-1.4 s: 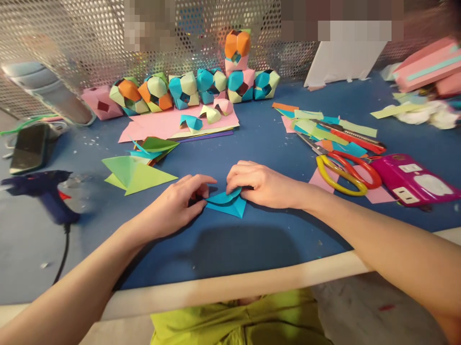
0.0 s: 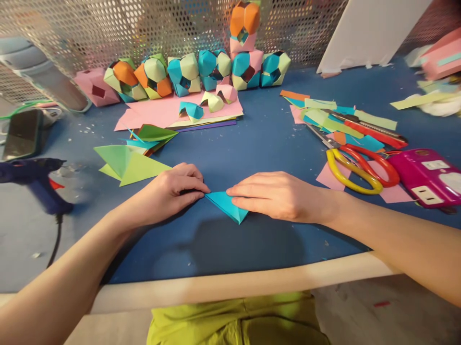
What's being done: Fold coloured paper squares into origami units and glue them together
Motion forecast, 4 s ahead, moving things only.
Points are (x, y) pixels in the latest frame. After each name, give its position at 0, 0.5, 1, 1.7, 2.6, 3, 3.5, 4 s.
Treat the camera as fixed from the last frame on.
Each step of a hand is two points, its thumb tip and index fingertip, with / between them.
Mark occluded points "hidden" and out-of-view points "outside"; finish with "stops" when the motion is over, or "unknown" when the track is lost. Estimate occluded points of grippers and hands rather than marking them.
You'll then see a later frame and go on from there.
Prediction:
blue origami paper square: (230, 205) (230, 205) (230, 205) (233, 207) (236, 202) (239, 203) (236, 202) (238, 199)
left hand: (203, 191)/(212, 196) (203, 191)/(212, 196) (202, 190)/(212, 194) (217, 212)/(233, 214) (230, 228)/(237, 226) (241, 240)/(236, 235) (240, 242)/(234, 239) (238, 242)/(237, 228)
right hand: (247, 205)/(235, 207) (246, 206)/(238, 207) (245, 208)/(239, 208) (246, 209)/(236, 207) (251, 203)/(242, 202) (255, 202)/(237, 195) (267, 212)/(248, 205) (293, 204)/(288, 214)

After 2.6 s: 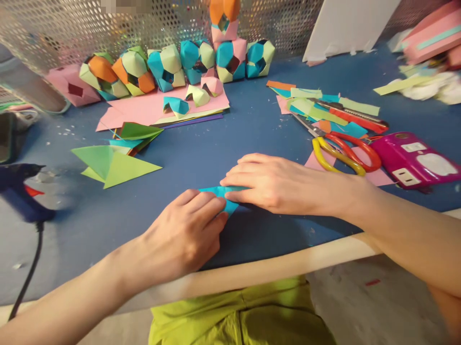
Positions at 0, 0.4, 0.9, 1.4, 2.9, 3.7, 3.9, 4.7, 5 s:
blue origami paper square: (223, 196) (225, 198) (224, 196) (225, 194) (219, 186) (224, 183) (224, 190) (227, 197) (228, 197)
left hand: (217, 223)/(225, 221) (228, 234)/(225, 230) (229, 236)/(224, 234) (226, 236)/(225, 223) (205, 180)/(204, 186) (200, 182)/(204, 175) (197, 186)/(207, 177) (194, 191)/(209, 193) (207, 209)/(226, 208)
right hand: (238, 197)/(230, 197) (241, 196)/(224, 190) (254, 205)/(236, 199) (278, 195)/(275, 205) (225, 182)/(218, 161) (238, 176)/(220, 153) (240, 179)/(218, 161) (243, 185)/(232, 194) (239, 189)/(232, 193)

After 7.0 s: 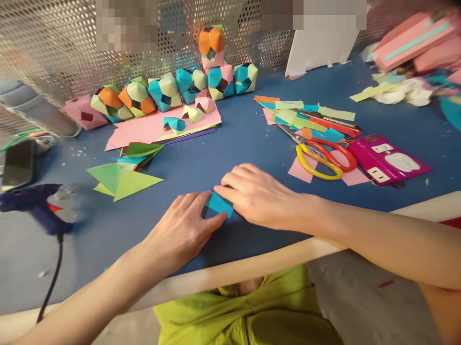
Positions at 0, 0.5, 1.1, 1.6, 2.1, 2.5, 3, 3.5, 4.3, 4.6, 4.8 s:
blue origami paper square: (220, 203) (222, 199) (214, 192) (207, 187) (207, 185) (205, 191) (206, 193) (208, 193) (196, 182) (196, 188) (195, 188)
left hand: (205, 218)/(221, 215) (201, 217)/(222, 209) (202, 190)/(203, 197) (196, 180)/(194, 183) (203, 185)/(198, 177) (203, 192)/(202, 179) (208, 192)/(199, 186) (209, 189)/(202, 184) (192, 179)/(181, 177) (194, 184)/(182, 179) (196, 189)/(184, 180)
right hand: (233, 191)/(226, 193) (249, 189)/(251, 195) (225, 181)/(222, 173) (222, 181)/(220, 148) (220, 177)/(220, 145) (216, 184)/(212, 161) (217, 185)/(211, 163) (214, 183)/(220, 181) (216, 187)/(220, 185) stops

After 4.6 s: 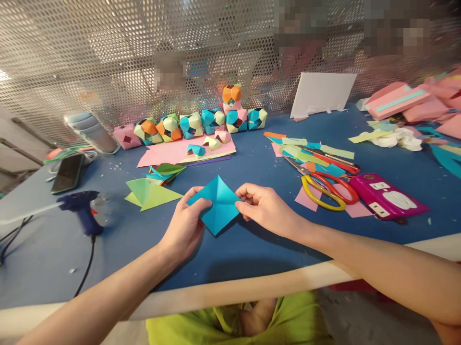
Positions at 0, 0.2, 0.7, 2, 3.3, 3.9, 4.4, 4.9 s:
blue origami paper square: (218, 204) (217, 204) (217, 203) (224, 216) (233, 194) (225, 202) (226, 206) (227, 207)
left hand: (217, 201)/(207, 195) (218, 205)/(209, 196) (219, 203)/(208, 197) (210, 205)/(218, 204) (225, 197)/(220, 190) (222, 199)/(215, 193) (220, 201)/(218, 203) (220, 206)/(222, 200)
right hand: (236, 205)/(239, 206) (236, 205)/(238, 206) (236, 205)/(236, 204) (235, 211)/(224, 210) (234, 200)/(236, 195) (230, 199)/(236, 202) stops

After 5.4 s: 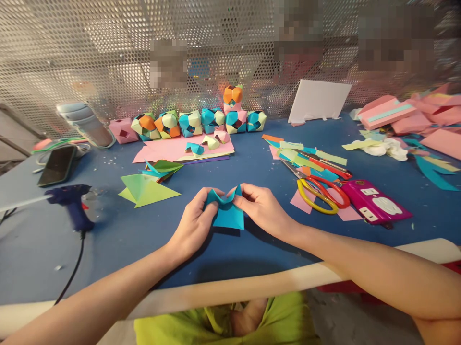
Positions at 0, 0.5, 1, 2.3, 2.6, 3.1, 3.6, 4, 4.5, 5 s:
blue origami paper square: (228, 209) (229, 212) (230, 215) (228, 218) (227, 222) (227, 224) (227, 223) (229, 222) (228, 220) (228, 224)
left hand: (216, 202)/(222, 200) (222, 201)/(228, 201) (227, 204)/(226, 213) (225, 204)/(223, 217) (223, 206)/(230, 214) (226, 213)/(231, 214) (225, 211)/(230, 213) (226, 214)/(233, 214) (230, 210)/(230, 214) (230, 210)/(231, 215)
right hand: (229, 197)/(233, 204) (227, 199)/(233, 202) (228, 202)/(228, 207) (234, 204)/(226, 205) (237, 209)/(225, 211) (239, 210)/(226, 213) (240, 212)/(228, 216) (240, 215)/(231, 218) (241, 211)/(227, 211) (240, 215)/(229, 219)

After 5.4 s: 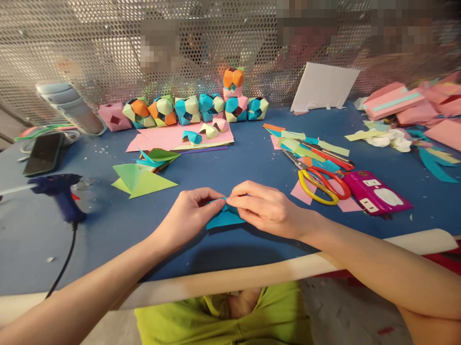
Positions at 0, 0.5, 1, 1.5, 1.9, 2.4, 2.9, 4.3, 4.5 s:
left hand: (228, 200)/(229, 208) (228, 201)/(228, 209) (222, 208)/(224, 208) (222, 207)/(222, 208) (222, 205)/(222, 207) (224, 205)/(227, 209) (224, 209)/(228, 216) (218, 212)/(215, 215) (218, 205)/(210, 208)
right hand: (240, 206)/(227, 208) (231, 204)/(228, 202) (230, 203)/(231, 207) (229, 205)/(230, 208) (229, 202)/(228, 209) (231, 203)/(229, 211) (232, 208)/(230, 216) (230, 211)/(223, 205) (232, 202)/(220, 189)

